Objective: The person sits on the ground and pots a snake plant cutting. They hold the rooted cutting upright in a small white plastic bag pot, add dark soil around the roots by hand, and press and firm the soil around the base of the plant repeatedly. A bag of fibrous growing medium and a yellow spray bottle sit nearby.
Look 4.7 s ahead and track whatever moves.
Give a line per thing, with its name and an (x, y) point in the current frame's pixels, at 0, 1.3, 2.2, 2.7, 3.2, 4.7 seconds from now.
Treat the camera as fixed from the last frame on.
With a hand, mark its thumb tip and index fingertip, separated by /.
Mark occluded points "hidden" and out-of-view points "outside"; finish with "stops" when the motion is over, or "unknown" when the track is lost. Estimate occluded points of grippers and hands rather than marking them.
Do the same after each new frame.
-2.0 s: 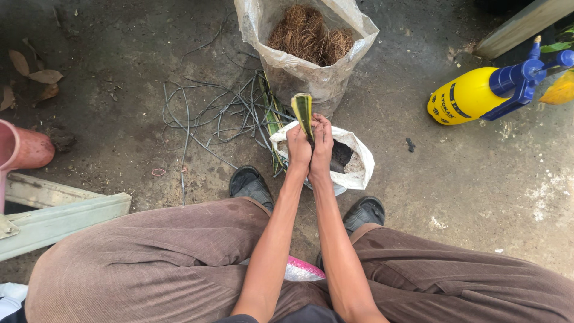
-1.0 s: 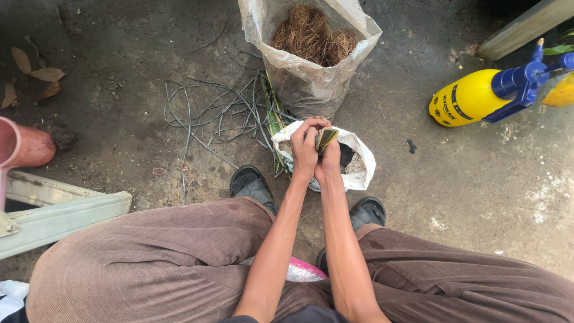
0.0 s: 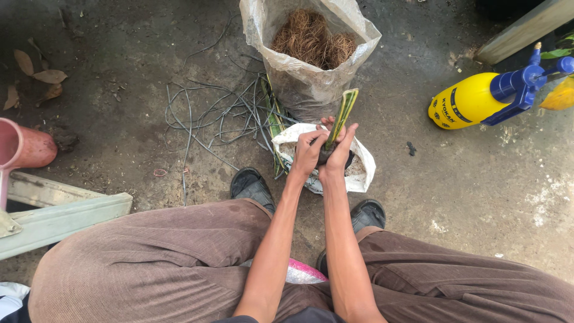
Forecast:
snake plant cutting with soil ball: (335, 133) (317, 135) (308, 130) (330, 134) (331, 123) (333, 128)
left hand: (330, 132)/(336, 136) (319, 123)/(333, 132) (302, 118)/(323, 130) (314, 120)/(332, 133) (322, 122)/(332, 122) (324, 123)/(334, 121)
right hand: (358, 126)/(332, 118) (358, 124)/(335, 117) (338, 124)/(319, 117) (353, 127)/(328, 118) (353, 128)/(325, 115) (343, 125)/(325, 120)

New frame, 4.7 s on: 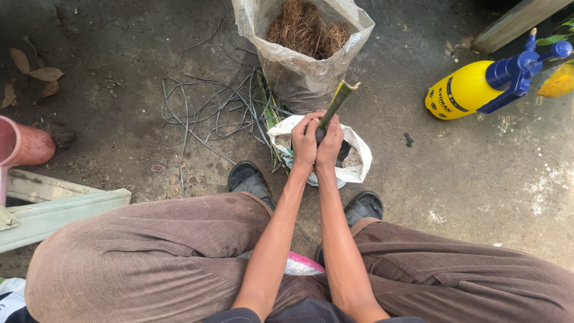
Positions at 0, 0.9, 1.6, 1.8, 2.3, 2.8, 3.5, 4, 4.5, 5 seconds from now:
snake plant cutting with soil ball: (326, 119) (311, 122) stops
left hand: (317, 115)/(328, 112) (305, 111)/(317, 120) (307, 114)/(319, 120) stops
right hand: (336, 115)/(319, 112) (323, 119)/(311, 122) (301, 144)/(311, 131) (301, 145)/(311, 137) (308, 155)/(309, 140) (308, 159)/(310, 144) (309, 160)/(314, 154) (309, 162)/(315, 153) (308, 158)/(315, 154) (312, 151)/(316, 142)

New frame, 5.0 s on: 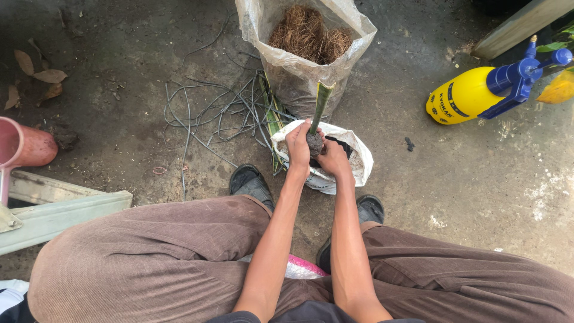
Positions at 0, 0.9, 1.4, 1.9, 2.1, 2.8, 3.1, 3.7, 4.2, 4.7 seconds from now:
snake plant cutting with soil ball: (316, 124) (313, 121) (313, 121) (311, 117) (312, 114) (314, 111) (311, 108) (314, 111) (313, 110) (320, 114)
left hand: (307, 119)/(319, 128) (303, 117)/(316, 126) (302, 117)/(315, 126) (298, 116)/(313, 122) (301, 117)/(314, 119) (308, 119)/(315, 118) (323, 125)/(316, 118) (322, 122)/(319, 119) (313, 118)/(318, 121) (307, 118)/(322, 125)
right hand: (313, 154)/(317, 145) (316, 146)/(314, 142) (315, 155)/(316, 141) (330, 150)/(332, 137) (334, 146)/(336, 132) (318, 145)/(325, 132) (320, 144)/(325, 130) (323, 138)/(325, 131) (321, 137)/(326, 128) (317, 141)/(317, 121)

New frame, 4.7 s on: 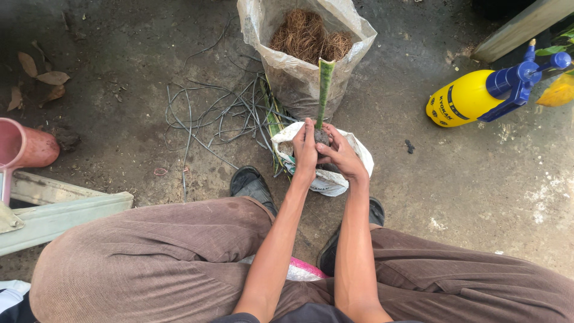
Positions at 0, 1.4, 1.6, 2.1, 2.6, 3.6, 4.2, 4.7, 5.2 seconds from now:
snake plant cutting with soil ball: (320, 117) (324, 114) (327, 114) (325, 129) (320, 127) (330, 133) (340, 138) (334, 139) (332, 134)
left hand: (308, 121)/(323, 128) (323, 128)/(328, 126) (325, 127)/(329, 125) (307, 122)/(328, 132) (311, 119)/(326, 130) (323, 129)/(334, 136) (325, 131)/(332, 128) (324, 127)/(330, 127) (323, 127)/(327, 119)
right hand: (317, 144)/(317, 124) (334, 123)/(323, 121) (330, 120)/(320, 119) (343, 122)/(327, 118) (336, 123)/(321, 117) (346, 124)/(332, 113) (345, 120)/(328, 117) (337, 121)/(322, 117) (335, 121)/(326, 123)

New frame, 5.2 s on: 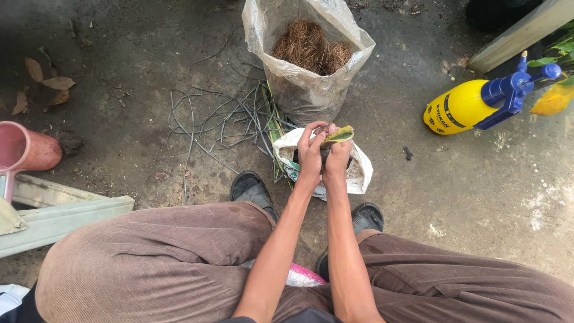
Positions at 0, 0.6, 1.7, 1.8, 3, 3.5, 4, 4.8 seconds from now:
snake plant cutting with soil ball: (332, 140) (329, 137) (330, 138) (330, 138) (342, 128) (328, 123) (330, 118) (307, 127)
left hand: (323, 133)/(327, 125) (317, 130)/(321, 124) (318, 129)/(320, 124) (316, 129)/(318, 123) (327, 133)/(334, 137) (322, 129)/(334, 138) (341, 136)/(341, 137) (319, 124)/(328, 132)
right hand: (334, 128)/(325, 129) (323, 128)/(322, 122) (325, 131)/(322, 122) (327, 128)/(320, 122) (366, 129)/(344, 116) (364, 130)/(341, 119) (362, 127)/(341, 119) (352, 128)/(329, 121)

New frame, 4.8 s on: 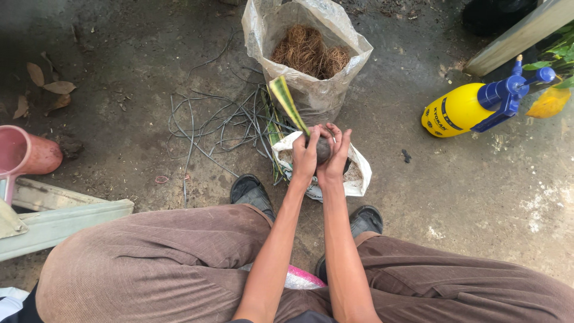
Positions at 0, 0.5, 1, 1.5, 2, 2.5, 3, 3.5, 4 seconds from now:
snake plant cutting with soil ball: (307, 132) (319, 127) (324, 125) (330, 128) (325, 139) (325, 140) (321, 136) (329, 134) (332, 136)
left hand: (319, 129)/(328, 137) (339, 140)/(338, 145) (342, 146)/(344, 141) (337, 138)/(343, 141) (329, 138)/(337, 135) (325, 138)/(326, 129) (315, 132)/(318, 130) (320, 133)/(326, 129) (323, 132)/(329, 128)
right hand: (351, 133)/(329, 126) (356, 133)/(330, 125) (360, 135)/(329, 124) (364, 136)/(334, 127) (358, 133)/(339, 130) (340, 130)/(329, 126) (329, 131)/(319, 127) stops

